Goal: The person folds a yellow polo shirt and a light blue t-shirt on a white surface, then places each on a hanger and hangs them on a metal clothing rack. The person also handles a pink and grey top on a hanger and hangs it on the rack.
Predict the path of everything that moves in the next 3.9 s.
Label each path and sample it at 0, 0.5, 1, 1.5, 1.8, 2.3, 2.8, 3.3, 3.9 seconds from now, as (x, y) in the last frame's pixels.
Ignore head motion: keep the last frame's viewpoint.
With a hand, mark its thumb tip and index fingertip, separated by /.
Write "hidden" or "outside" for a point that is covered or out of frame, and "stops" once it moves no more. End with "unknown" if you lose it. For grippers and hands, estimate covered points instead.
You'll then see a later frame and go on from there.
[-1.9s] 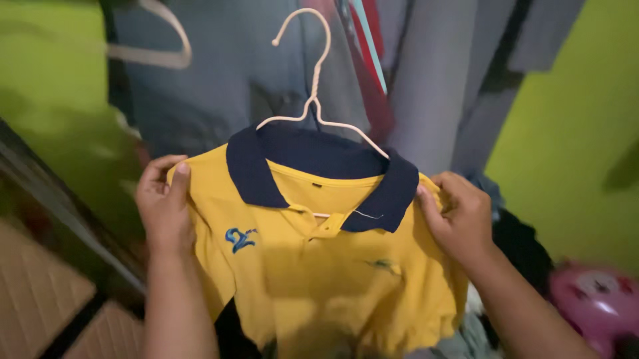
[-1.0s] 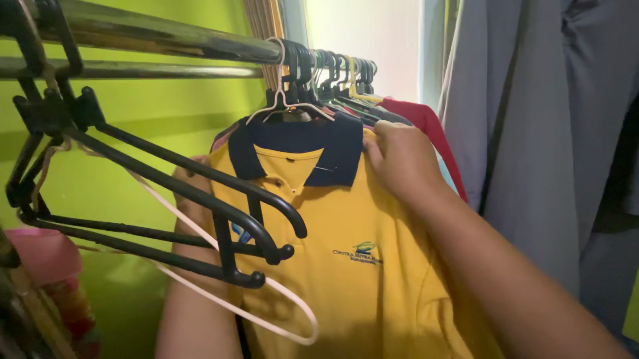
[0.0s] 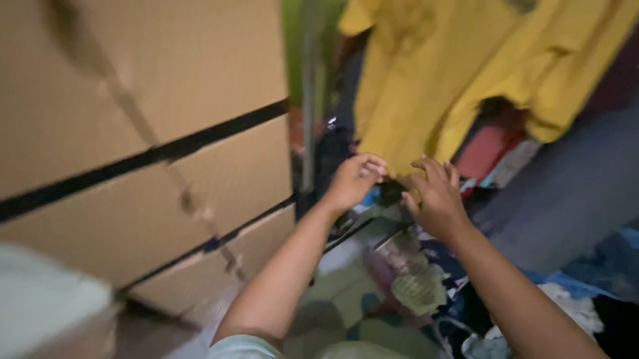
left hand: (379, 169)/(383, 165) (273, 231)/(277, 228) (154, 287)/(159, 281) (79, 312)/(83, 306) (60, 316)/(63, 310) (39, 315)/(32, 307) (28, 313)/(17, 312) outside outside
right hand: (407, 197)/(409, 179) (306, 259)/(307, 248) (191, 294)/(189, 289) (145, 288)/(144, 288) (151, 272)/(151, 273) (174, 282)/(167, 262) (171, 283)/(167, 269) (73, 300)/(59, 251) (104, 141)/(115, 128)

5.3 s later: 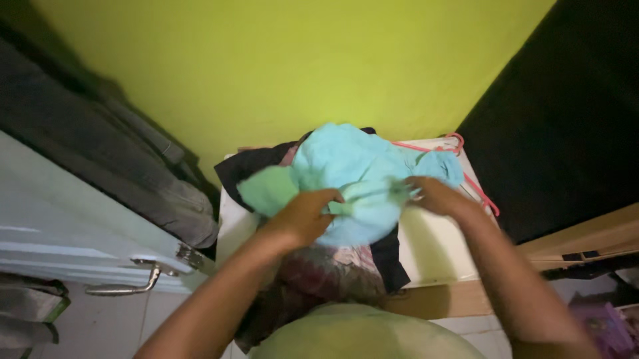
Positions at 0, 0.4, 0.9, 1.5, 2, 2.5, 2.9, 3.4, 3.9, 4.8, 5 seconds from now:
light blue printed t-shirt: (349, 184) (393, 195) (382, 191) (409, 195) (414, 202) (392, 49) (409, 192) (431, 197) (393, 198) (422, 194) (420, 201)
left hand: (339, 217)/(343, 203) (367, 244)/(372, 220) (404, 254)/(407, 238) (390, 237)/(389, 227) (315, 140)/(316, 134) (263, 17)/(263, 6) (338, 263)/(351, 244) (357, 246)/(351, 197) (393, 208)/(392, 191) (361, 155)/(365, 147) (387, 153)/(391, 149)
right hand: (407, 206)/(399, 185) (427, 247)/(413, 239) (423, 273)/(429, 229) (436, 258)/(424, 237) (429, 200)/(428, 177) (486, 67)/(494, 39) (444, 244)/(432, 235) (428, 224)/(425, 212) (426, 195)/(424, 180) (441, 164)/(430, 148) (422, 193)/(413, 173)

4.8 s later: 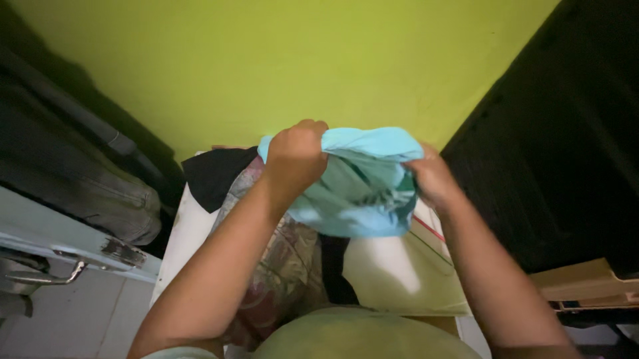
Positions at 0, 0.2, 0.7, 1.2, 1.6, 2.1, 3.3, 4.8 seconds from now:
light blue printed t-shirt: (354, 182) (345, 188) (355, 197) (351, 194) (346, 184) (359, 199) (331, 188) (346, 188)
left hand: (319, 143)/(324, 136) (345, 143)/(350, 139) (338, 177)/(348, 167) (341, 174)/(350, 168) (349, 187)/(357, 177) (312, 220)/(313, 206) (326, 197)/(315, 152) (275, 147)/(270, 126)
right hand: (400, 159)/(391, 142) (379, 188)/(373, 167) (398, 190)/(381, 186) (395, 176)/(408, 157) (369, 195)/(367, 186) (461, 145)/(450, 148) (362, 213)/(385, 158) (418, 190)/(418, 169)

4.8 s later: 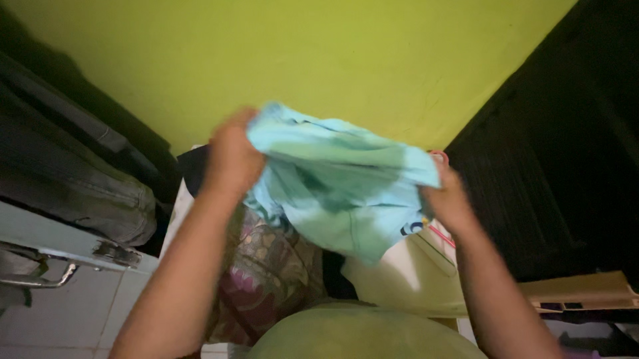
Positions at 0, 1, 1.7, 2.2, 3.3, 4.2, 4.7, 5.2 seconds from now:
light blue printed t-shirt: (339, 182) (337, 212) (333, 191) (330, 207) (340, 211) (343, 213) (315, 217) (318, 222)
left hand: (263, 139)/(258, 117) (327, 209)/(339, 202) (207, 147)/(201, 141) (278, 165)/(267, 142) (328, 194)/(325, 192) (329, 216)/(339, 208) (223, 173)/(196, 156) (305, 278)/(311, 257)
right hand: (411, 182)/(412, 161) (360, 201)/(362, 210) (471, 153)/(473, 152) (412, 238)/(393, 213) (378, 230)/(390, 225) (401, 228)/(406, 215) (396, 232)/(402, 221) (406, 232)/(404, 227)

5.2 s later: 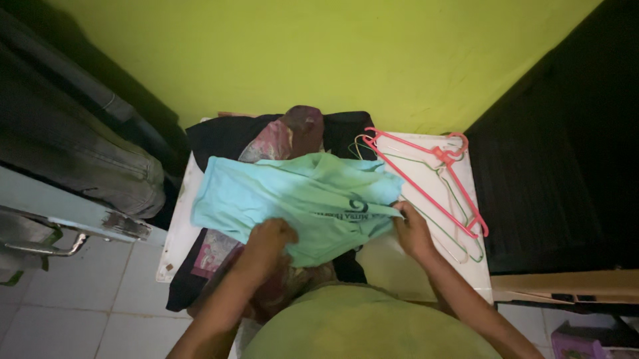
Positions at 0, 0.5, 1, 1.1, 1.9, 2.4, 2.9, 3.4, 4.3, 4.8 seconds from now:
light blue printed t-shirt: (305, 204) (306, 208) (347, 212) (352, 214) (331, 221) (335, 216) (353, 203) (350, 195) (430, 250) (315, 134)
left hand: (288, 261)/(295, 240) (289, 252)/(296, 242) (231, 181)/(235, 170) (225, 178)/(232, 164) (251, 189)/(249, 181) (243, 178)/(242, 171) (250, 167)/(255, 160) (236, 163)/(234, 160) (289, 298)/(303, 291) outside
right hand: (393, 218)/(392, 214) (391, 224)/(394, 217) (471, 153)/(467, 161) (474, 147)/(474, 145) (385, 208)/(385, 207) (445, 175)/(446, 173) (494, 168)/(494, 165) (514, 146)/(508, 149) (549, 189)/(552, 186) unknown

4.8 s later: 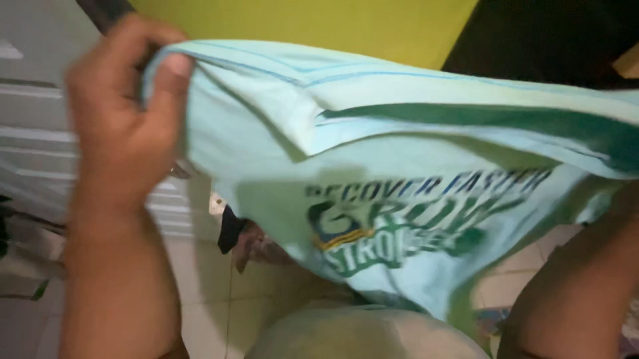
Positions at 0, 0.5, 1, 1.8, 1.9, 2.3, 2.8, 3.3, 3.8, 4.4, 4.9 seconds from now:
light blue printed t-shirt: (399, 184) (347, 120) (339, 173) (337, 162) (340, 163) (341, 156) (347, 159) (350, 162) (349, 172) (347, 174) (353, 182)
left hand: (191, 59)/(191, 59) outside (267, 190)/(248, 175) (255, 236)/(249, 235) (253, 233)/(251, 235) (224, 205)/(232, 208) (245, 222)/(250, 217) (248, 206)/(251, 202) (250, 204)/(254, 203) (247, 202)/(245, 199) (260, 213)/(261, 212)

